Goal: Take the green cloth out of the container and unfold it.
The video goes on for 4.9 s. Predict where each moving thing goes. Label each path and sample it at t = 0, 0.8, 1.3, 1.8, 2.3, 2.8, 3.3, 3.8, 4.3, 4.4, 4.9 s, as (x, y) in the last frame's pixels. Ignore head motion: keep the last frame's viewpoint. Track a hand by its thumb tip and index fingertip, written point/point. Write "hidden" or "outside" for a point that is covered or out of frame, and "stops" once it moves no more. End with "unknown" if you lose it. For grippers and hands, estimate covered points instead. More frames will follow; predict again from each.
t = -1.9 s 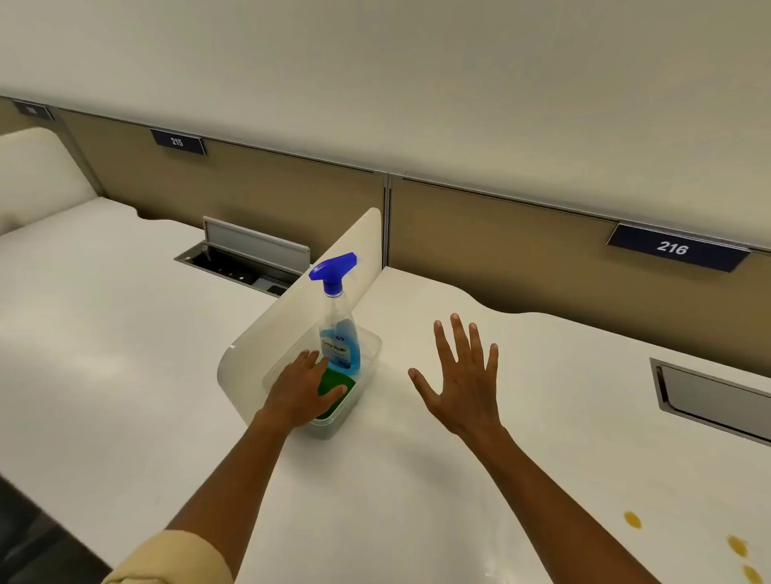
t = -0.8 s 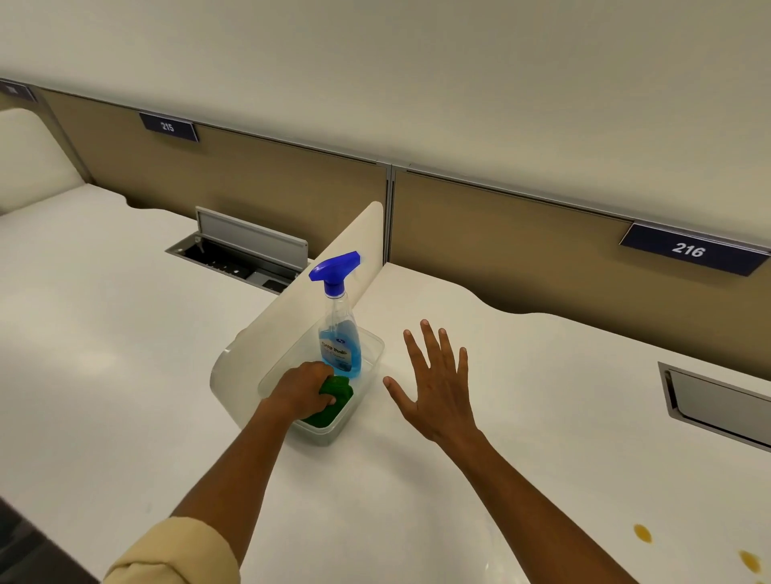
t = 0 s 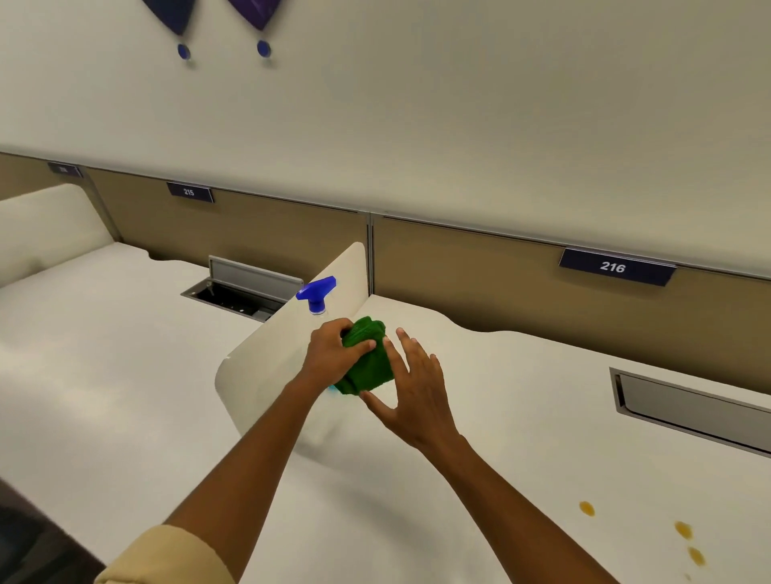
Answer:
green cloth: (365, 356) (637, 434) (715, 456) (712, 434) (687, 410) (630, 400) (631, 424) (700, 398) outside outside outside
left hand: (374, 338)/(358, 330) (622, 366)/(624, 395) (702, 432)/(690, 395) (697, 418)/(673, 387) (691, 395)/(678, 387) (629, 329)/(611, 338) (581, 335)/(571, 328) (668, 349)/(669, 340) (723, 307)/(711, 323) (756, 301)/(738, 318) outside
right hand: (359, 389)/(385, 341) (648, 422)/(644, 411) (744, 416)/(731, 423) (767, 396)/(739, 388) (757, 360)/(711, 359) (633, 411)/(640, 368) (644, 368)/(634, 366) (724, 321)/(701, 320) outside outside outside

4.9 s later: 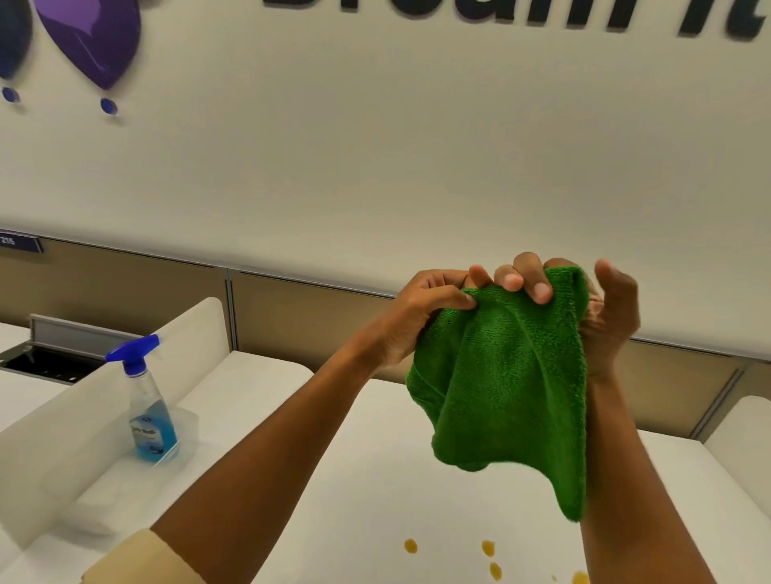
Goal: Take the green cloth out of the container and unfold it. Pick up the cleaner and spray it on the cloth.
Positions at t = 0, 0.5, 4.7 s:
green cloth: (506, 379) (528, 390) (361, 401)
left hand: (474, 305)/(487, 306) (487, 291)/(476, 301) (171, 333)/(164, 318)
right hand: (568, 242)/(522, 279) (573, 243)/(517, 221) (403, 283)/(366, 316)

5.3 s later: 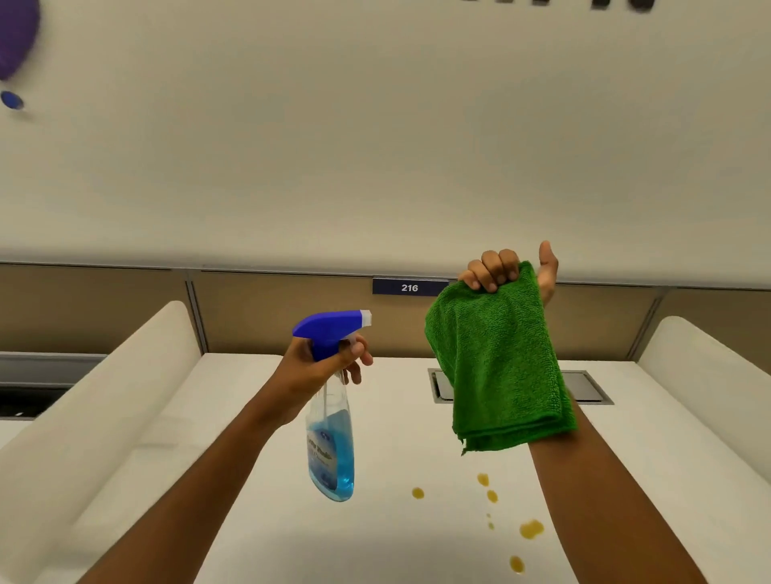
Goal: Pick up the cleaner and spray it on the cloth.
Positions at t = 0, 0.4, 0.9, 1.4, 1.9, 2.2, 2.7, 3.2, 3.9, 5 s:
green cloth: (500, 361) (582, 365) (604, 376) (612, 378) (634, 379) (616, 375) (568, 361) (488, 350) (414, 346) (427, 361)
blue spray cleaner bottle: (330, 412) (433, 437) (477, 443) (485, 429) (493, 430) (470, 434) (419, 425) (305, 412) (223, 421) (232, 437)
left hand: (363, 345)/(363, 344) (482, 382)/(477, 380) (533, 395)/(522, 398) (536, 380)/(531, 374) (545, 385)/(546, 374) (523, 387)/(521, 377) (462, 375)/(457, 364) (333, 361)/(325, 354) (242, 373)/(231, 369) (241, 397)/(194, 353)
right hand: (535, 242)/(508, 276) (625, 243)/(599, 278) (647, 257)/(622, 293) (656, 263)/(633, 297) (680, 266)/(656, 299) (659, 264)/(635, 296) (607, 254)/(583, 284) (519, 248)/(497, 277) (439, 249)/(417, 276) (459, 257)/(433, 288)

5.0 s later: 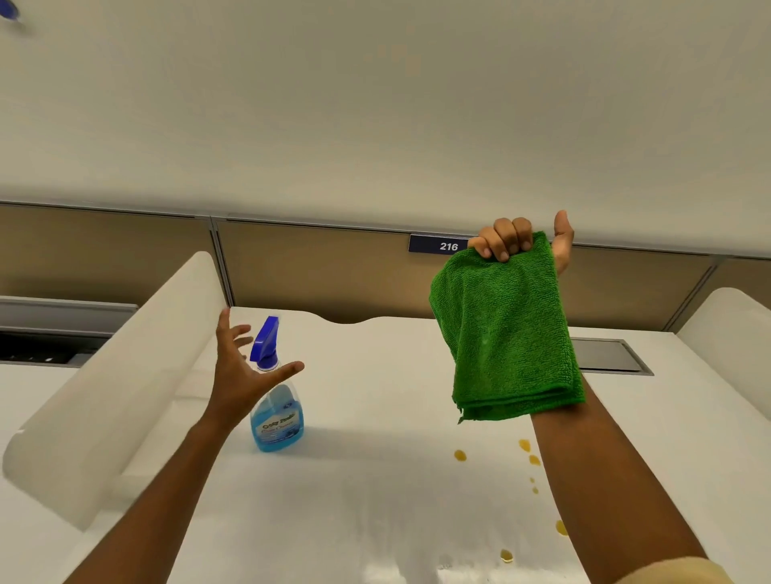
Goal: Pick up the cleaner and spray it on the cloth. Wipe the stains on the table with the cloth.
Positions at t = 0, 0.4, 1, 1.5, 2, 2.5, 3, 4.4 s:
green cloth: (506, 330) (500, 337) (588, 355) (670, 399) (678, 440) outside (731, 528) (744, 533)
left hand: (295, 360)/(236, 310) (343, 313)/(293, 255) (530, 344)/(502, 271) (701, 391)/(650, 369) (642, 425)/(632, 421) outside/(762, 523) (671, 472)/(658, 432) outside/(753, 497)
right hand: (551, 213)/(522, 249) (546, 216)/(517, 251) (650, 231)/(618, 268) (721, 259)/(697, 303) (741, 341)/(715, 380) outside (725, 423)/(712, 425) outside

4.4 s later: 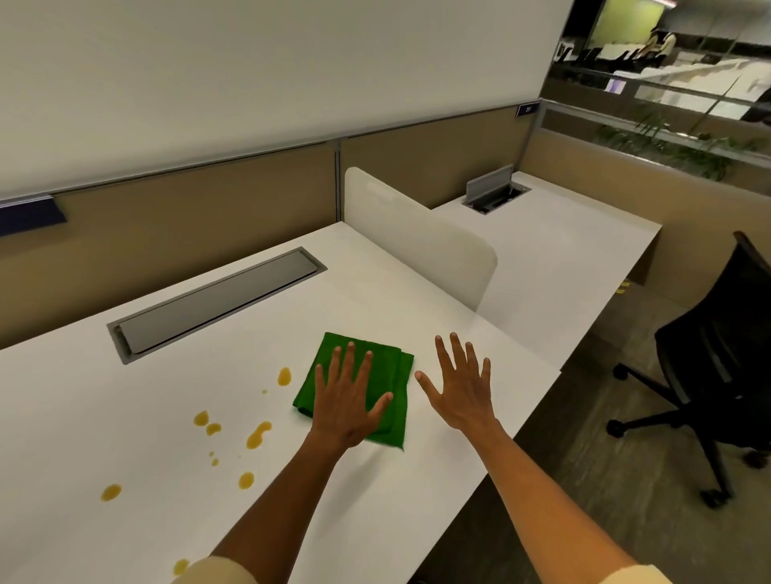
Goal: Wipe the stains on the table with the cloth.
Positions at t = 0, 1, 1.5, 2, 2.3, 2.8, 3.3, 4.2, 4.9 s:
green cloth: (357, 388) (362, 386) (305, 373) (269, 431) (299, 421) (284, 381) (188, 462) (334, 379) (250, 428)
left hand: (389, 389)/(365, 350) (392, 378)/(377, 355) (328, 361)/(319, 341) (300, 415)/(286, 389) (330, 404)/(314, 380) (315, 366)/(296, 347) (231, 436)/(202, 418) (366, 366)/(345, 346) (286, 407)/(259, 388)
right hand: (422, 372)/(441, 338) (417, 381)/(423, 355) (406, 378)/(418, 351) (404, 379)/(417, 353) (397, 380)/(410, 351) stops

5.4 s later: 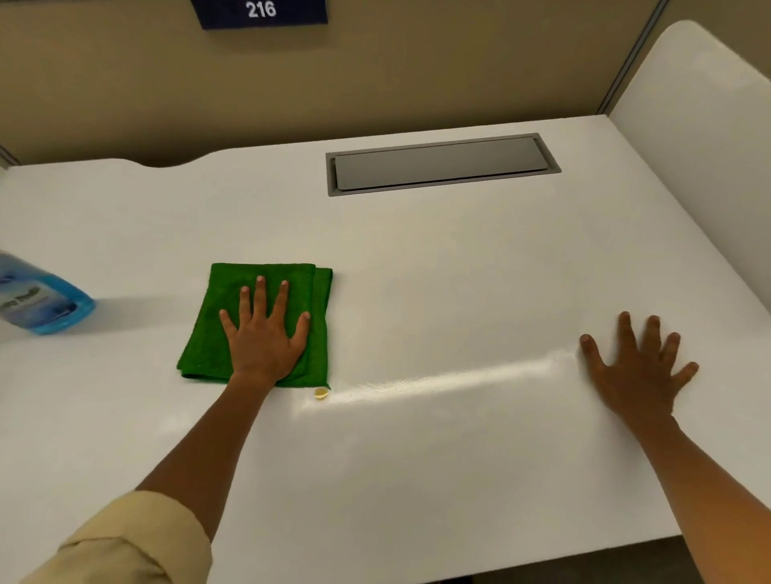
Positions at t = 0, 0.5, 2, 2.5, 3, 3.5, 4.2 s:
green cloth: (259, 324) (317, 333) (396, 412) (276, 376) (165, 430) (282, 429) (437, 352)
left hand: (305, 315)/(281, 283) (365, 326)/(341, 292) (448, 414)/(421, 363) (319, 365)/(300, 328) (218, 414)/(194, 374) (333, 421)/(312, 376) (486, 358)/(466, 316)
right hand: (587, 340)/(626, 321) (518, 340)/(544, 307) (517, 337)/(532, 307) stops

